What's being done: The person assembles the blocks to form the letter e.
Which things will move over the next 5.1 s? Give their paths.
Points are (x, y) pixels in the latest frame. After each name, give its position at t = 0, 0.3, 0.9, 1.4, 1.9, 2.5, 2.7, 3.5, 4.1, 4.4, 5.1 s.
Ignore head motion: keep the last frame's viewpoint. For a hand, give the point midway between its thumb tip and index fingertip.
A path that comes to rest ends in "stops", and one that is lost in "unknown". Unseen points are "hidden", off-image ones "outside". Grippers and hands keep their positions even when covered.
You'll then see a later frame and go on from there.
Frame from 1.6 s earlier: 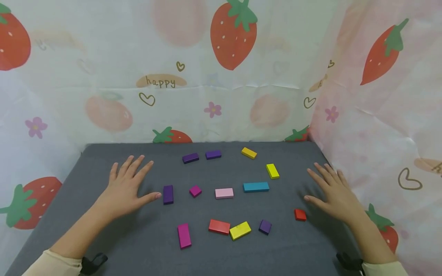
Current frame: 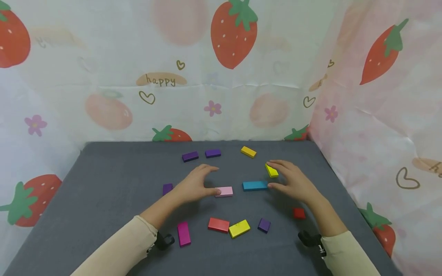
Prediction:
light pink block: (224, 192) (224, 192) (224, 192) (224, 191) (226, 185) stops
long blue block: (255, 186) (255, 186) (255, 186) (255, 186) (255, 186) (254, 185) (250, 184) stops
left hand: (217, 177) (222, 181) (227, 185) (226, 187) (228, 182) (228, 181) (228, 181) (228, 181) (228, 181) (231, 180) (235, 181)
right hand: (262, 173) (254, 173) (248, 179) (246, 182) (246, 183) (244, 181) (241, 180) (238, 180) (238, 180) (239, 179) (255, 165)

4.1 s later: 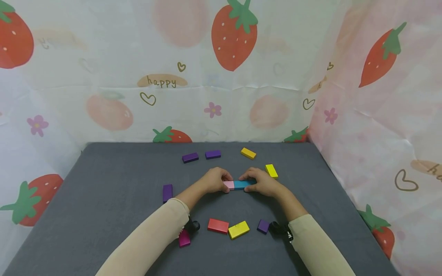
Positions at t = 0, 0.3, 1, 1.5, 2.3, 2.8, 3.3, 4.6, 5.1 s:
bright yellow block: (271, 171) (271, 171) (271, 171) (271, 171) (271, 172) (272, 171) (271, 170) (255, 170) (252, 172)
right hand: (237, 181) (239, 180) (255, 166) (264, 163) (265, 166) (264, 166) (265, 166) (249, 165) (247, 168)

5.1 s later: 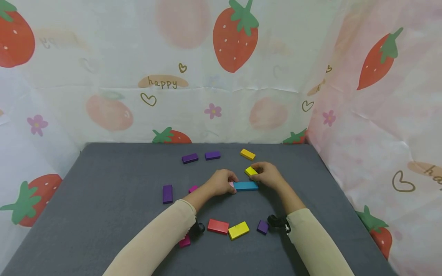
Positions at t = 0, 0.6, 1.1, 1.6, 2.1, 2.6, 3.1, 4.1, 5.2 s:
right hand: (246, 169) (246, 169) (247, 169) (247, 169) (247, 168) (249, 156) (247, 149) (244, 152) (242, 151)

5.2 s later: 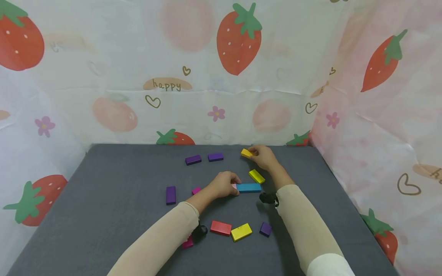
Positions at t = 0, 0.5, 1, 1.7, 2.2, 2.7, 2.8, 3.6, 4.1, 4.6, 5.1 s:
golden yellow block: (248, 154) (244, 157) (241, 163) (240, 168) stops
right hand: (244, 152) (241, 155) (238, 160) (237, 165) (237, 166) (238, 165) (238, 165) (237, 165) (238, 165) (242, 164) (249, 172)

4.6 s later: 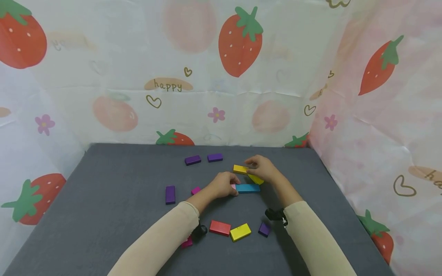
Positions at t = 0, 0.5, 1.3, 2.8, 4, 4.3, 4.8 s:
left hand: (236, 185) (236, 185) (236, 185) (218, 154) (214, 155) (214, 155) (217, 156)
right hand: (242, 165) (248, 172) (248, 179) unknown

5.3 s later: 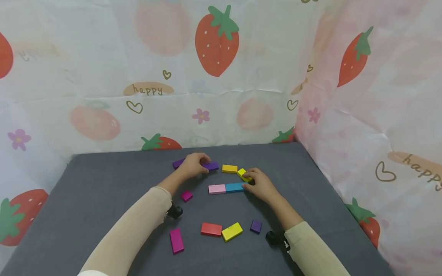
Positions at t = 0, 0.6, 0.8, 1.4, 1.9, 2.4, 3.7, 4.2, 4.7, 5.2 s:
left hand: (208, 164) (210, 168) (211, 168) (211, 167) (211, 167) (211, 167) (211, 166) (200, 157) (185, 153) (180, 157)

